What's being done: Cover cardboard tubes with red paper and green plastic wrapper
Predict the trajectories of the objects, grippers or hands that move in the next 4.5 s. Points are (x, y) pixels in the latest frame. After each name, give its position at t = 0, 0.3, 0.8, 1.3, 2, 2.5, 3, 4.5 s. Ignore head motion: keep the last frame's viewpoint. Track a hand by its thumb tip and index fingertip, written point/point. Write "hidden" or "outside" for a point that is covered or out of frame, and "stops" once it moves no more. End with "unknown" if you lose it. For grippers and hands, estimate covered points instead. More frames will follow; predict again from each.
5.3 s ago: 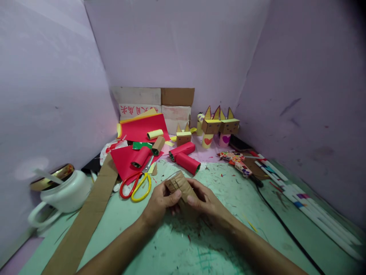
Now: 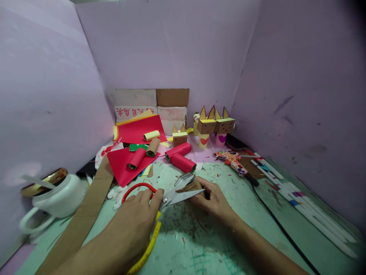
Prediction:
wide brown cardboard tube: (192, 188) (193, 190) (194, 188) (195, 190) (193, 194) (191, 196) (192, 195) (189, 190)
red and yellow scissors: (158, 205) (159, 203) (160, 204) (154, 204) (154, 210) (155, 211) (153, 212) (155, 214)
left hand: (144, 214)/(162, 193) (144, 207)/(159, 196) (145, 206)/(159, 200) (141, 212)/(159, 204) (137, 211)/(153, 211) (139, 211)/(154, 210) (141, 211)/(153, 214) (142, 219)/(156, 216)
right hand: (189, 195)/(181, 188) (188, 194)/(182, 186) (189, 192)/(185, 176) (188, 204)/(182, 192) (188, 209)/(184, 197) (186, 210)/(181, 198) (186, 207)/(181, 194) (188, 199)/(186, 178)

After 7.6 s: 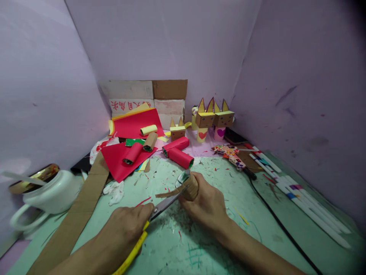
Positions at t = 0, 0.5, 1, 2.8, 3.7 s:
wide brown cardboard tube: (189, 186) (188, 193) stops
left hand: (137, 219)/(150, 217) (136, 214)/(151, 208) (135, 219)/(148, 217) (137, 217)/(150, 214) (136, 213)/(151, 203)
right hand: (182, 195)/(186, 177) (182, 211)/(174, 198) (181, 206)/(179, 194) (185, 204)/(182, 196) (184, 200)/(181, 186)

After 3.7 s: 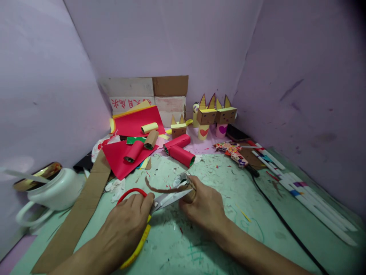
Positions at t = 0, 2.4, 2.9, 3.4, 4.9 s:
wide brown cardboard tube: (187, 189) (186, 186) (186, 184) (186, 182) (162, 174)
red and yellow scissors: (150, 208) (158, 199) (156, 201) (134, 177) (128, 176)
left hand: (137, 210)/(152, 200) (145, 207)/(162, 192) (141, 205)/(156, 199) (135, 181)/(138, 178) (167, 183)/(162, 173)

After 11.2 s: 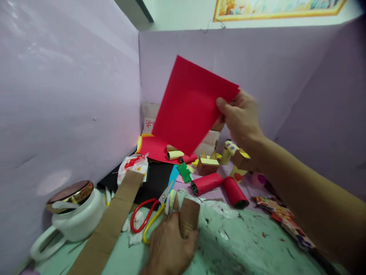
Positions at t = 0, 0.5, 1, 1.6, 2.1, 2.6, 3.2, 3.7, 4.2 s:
wide brown cardboard tube: (189, 215) (175, 192) (179, 199) stops
red paper sheet: (192, 105) outside outside outside outside outside outside outside outside
left hand: (191, 228)/(185, 222) (178, 202)/(170, 189) (241, 268)/(236, 252) (239, 261)/(237, 232) (238, 261)/(235, 237) (240, 273)/(239, 245) outside/(262, 271) outside outside
right hand: (215, 104)/(213, 98) (264, 252)/(274, 270) (252, 256)/outside (277, 267)/outside (298, 266)/(246, 260) unknown

